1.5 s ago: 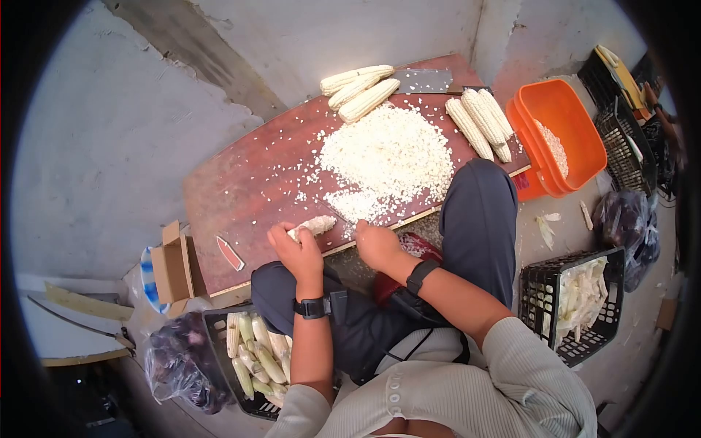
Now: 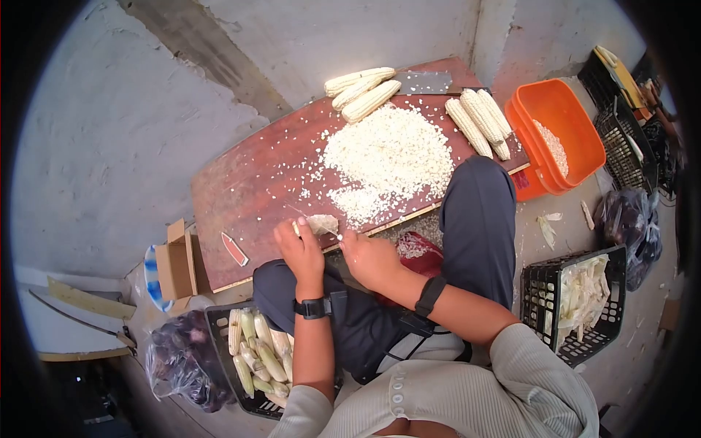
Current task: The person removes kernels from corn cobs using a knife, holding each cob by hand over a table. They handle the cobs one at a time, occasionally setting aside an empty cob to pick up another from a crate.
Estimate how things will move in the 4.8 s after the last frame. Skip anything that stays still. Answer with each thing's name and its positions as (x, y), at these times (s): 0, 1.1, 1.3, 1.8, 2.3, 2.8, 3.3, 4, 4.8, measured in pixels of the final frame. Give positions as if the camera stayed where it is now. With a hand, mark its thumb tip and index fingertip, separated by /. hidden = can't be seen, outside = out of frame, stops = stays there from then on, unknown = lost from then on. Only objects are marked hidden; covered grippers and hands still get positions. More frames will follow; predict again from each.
small pointed knife: (326, 229) (334, 237) (336, 235) (334, 226) (333, 242) (342, 221) (326, 241) (356, 211) (342, 220)
left hand: (302, 223)/(296, 223) (309, 222)/(304, 228) (312, 220)/(307, 230) (299, 222)/(297, 234) (307, 225)/(300, 236) (309, 223)/(304, 233) (297, 224)/(293, 237) (299, 231)/(292, 235) (300, 223)/(294, 227)
right hand: (346, 247)/(353, 245) (351, 255)/(359, 253) (353, 252)/(360, 251) (350, 237)/(355, 238) (347, 259)/(356, 257) (355, 235)/(359, 232) (348, 257)/(350, 253) (367, 229)/(374, 229) (356, 232)/(363, 243)

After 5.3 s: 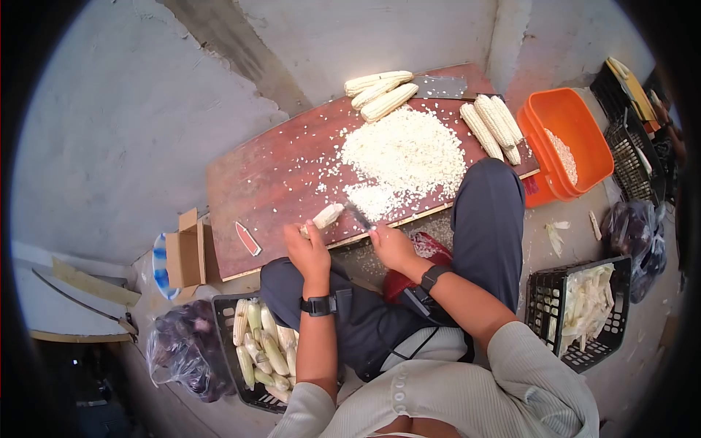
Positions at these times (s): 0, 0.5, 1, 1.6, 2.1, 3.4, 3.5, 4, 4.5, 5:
partly stripped white corn cob: (321, 220) (328, 221) (329, 220) (327, 217) (326, 218) (314, 218) (315, 218) (298, 219) (300, 218) (315, 206)
small pointed knife: (363, 219) (346, 222) (362, 222) (339, 224) (350, 225) (346, 222) (360, 221) (342, 240) (380, 155) (390, 169)
left hand: (307, 221)/(301, 228) (323, 223)/(310, 223) (319, 220)/(308, 216) (319, 221)/(308, 219) (316, 222)/(308, 224) (312, 221)/(299, 218) (309, 222)/(296, 219) (284, 226)/(274, 228) (286, 222)/(277, 225) (298, 219)/(290, 218)
right hand: (372, 231)/(378, 235) (363, 238)/(369, 234) (380, 234)/(383, 232) (363, 245)/(363, 237) (374, 241)/(375, 235) (361, 235)/(367, 238) (372, 236)/(379, 239) (360, 245)/(368, 246) (397, 172)/(407, 176) (407, 188)/(414, 190)

